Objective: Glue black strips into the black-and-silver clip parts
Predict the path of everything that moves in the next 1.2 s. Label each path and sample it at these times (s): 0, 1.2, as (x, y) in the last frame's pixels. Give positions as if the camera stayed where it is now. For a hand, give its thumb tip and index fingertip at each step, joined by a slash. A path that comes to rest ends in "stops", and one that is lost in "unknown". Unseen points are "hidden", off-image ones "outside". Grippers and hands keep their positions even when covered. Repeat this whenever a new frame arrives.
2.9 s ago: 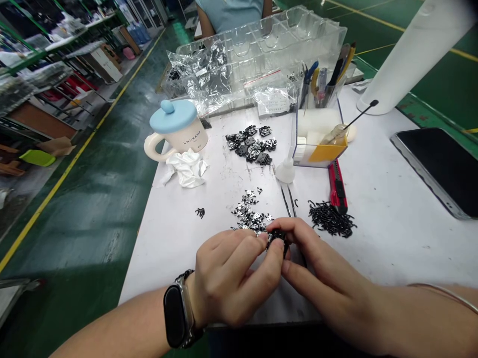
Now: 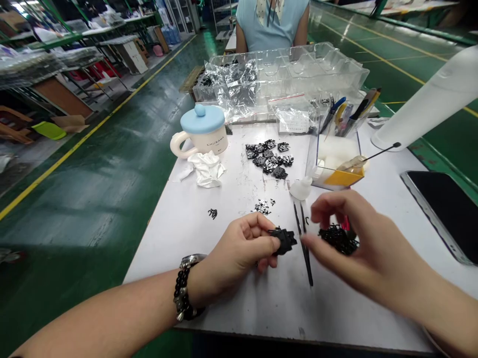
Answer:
right hand: (301, 231)/(312, 213) (309, 202)/(321, 180)

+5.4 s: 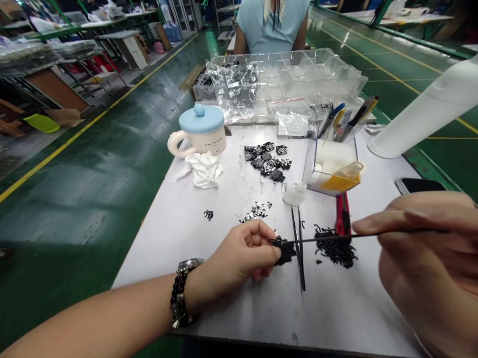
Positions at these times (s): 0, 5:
thin black rod with knob end: (362, 236) (366, 160)
left hand: (283, 255)/(273, 243) (263, 264)/(280, 256)

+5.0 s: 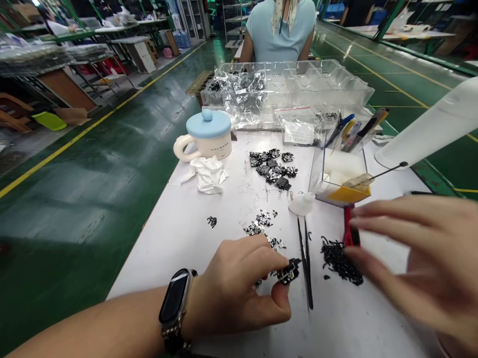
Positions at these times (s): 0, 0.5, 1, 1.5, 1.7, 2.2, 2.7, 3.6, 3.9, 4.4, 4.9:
black-and-silver clip part: (288, 271) (295, 278) (292, 279) (297, 281) (297, 281) (296, 276) (297, 277) (300, 278) (298, 275) (297, 276) (293, 264)
left hand: (271, 279)/(291, 274) (278, 281)/(289, 281) (279, 285)/(298, 273) (284, 285)/(310, 274) (284, 287)/(309, 272) (283, 288)/(304, 260) (282, 284)/(298, 260) (285, 284)/(298, 276) (284, 285)/(277, 305) (285, 286)/(278, 309) (293, 275)/(299, 257)

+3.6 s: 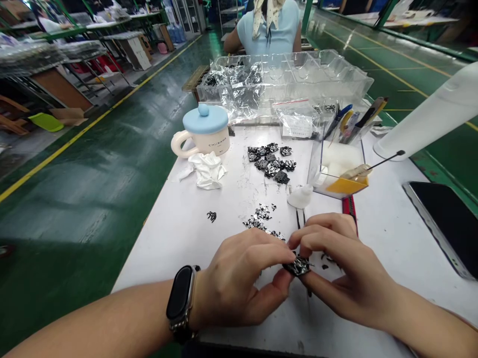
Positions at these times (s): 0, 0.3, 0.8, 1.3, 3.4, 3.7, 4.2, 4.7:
black-and-silver clip part: (297, 266) (296, 263) (295, 264) (290, 253) (264, 162) hidden hidden hidden
small white glue bottle: (300, 197) (300, 197) (300, 197) (300, 197) (300, 197) (300, 197) (305, 197) (346, 198)
left hand: (283, 272)/(294, 263) (282, 273)/(275, 291) (283, 274)/(275, 295) (290, 263)/(296, 245) (274, 167)/(274, 159) (267, 172)/(265, 157) (290, 244)/(288, 206) (295, 237)/(297, 218)
right hand: (310, 260)/(305, 261) (305, 261)/(303, 261) (302, 261)/(294, 257) (298, 260)/(287, 252) (369, 224)/(367, 207) (309, 208)/(318, 195) (301, 202)/(315, 207) (340, 191)/(331, 190)

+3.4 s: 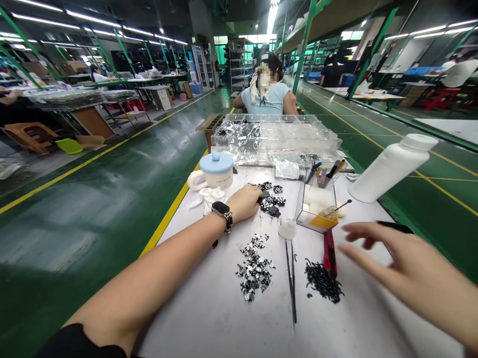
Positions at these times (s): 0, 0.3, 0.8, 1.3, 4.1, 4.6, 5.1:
black-and-silver clip part: hidden hidden (271, 249) (279, 253) (278, 258) (260, 227) (265, 234)
small white glue bottle: (287, 230) (287, 230) (291, 229) (315, 231) (322, 228) (283, 221) (284, 220)
left hand: (268, 203)/(269, 196) (262, 208)/(261, 196) (273, 262)/(274, 235) (280, 259)/(283, 246) (279, 269)/(276, 249) (262, 233)/(259, 217) (267, 241)/(264, 225)
right hand: (332, 251)/(335, 239) (294, 238)/(302, 228) (288, 233)/(299, 238) (311, 225)/(309, 224) (325, 230)/(338, 232) (290, 234)/(295, 229) (279, 259)/(278, 264)

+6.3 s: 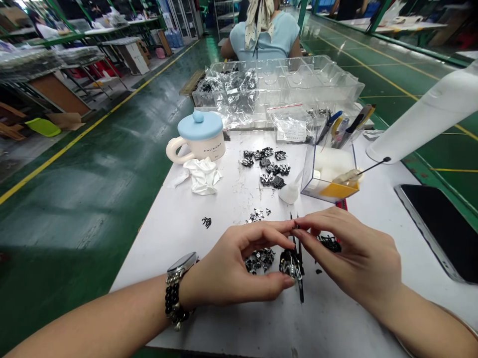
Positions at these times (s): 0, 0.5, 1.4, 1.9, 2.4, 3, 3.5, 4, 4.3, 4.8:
black-and-silver clip part: (291, 264) (287, 251) (287, 251) (288, 250) (279, 243) (287, 250) stops
small silver-and-black insert piece: (294, 229) (297, 245) (296, 247) (294, 223) (301, 231) (312, 243) (293, 246) (293, 242) (293, 246) (293, 249)
left hand: (288, 289)/(299, 253) (287, 271)/(291, 237) (292, 274)/(287, 238) (290, 273)/(287, 237) (283, 249)/(279, 230) (289, 269)/(287, 235) (292, 275)/(287, 235) (290, 270)/(288, 232) (292, 272)/(290, 235) (293, 272)/(293, 239)
right hand: (303, 231)/(297, 226) (297, 252)/(297, 245) (296, 251)/(294, 245) (294, 225)/(293, 224) (311, 238)/(293, 233) (307, 246)/(311, 243) (293, 249)/(292, 247) (298, 243)/(296, 250) (302, 249)/(298, 255) (304, 255)/(301, 262)

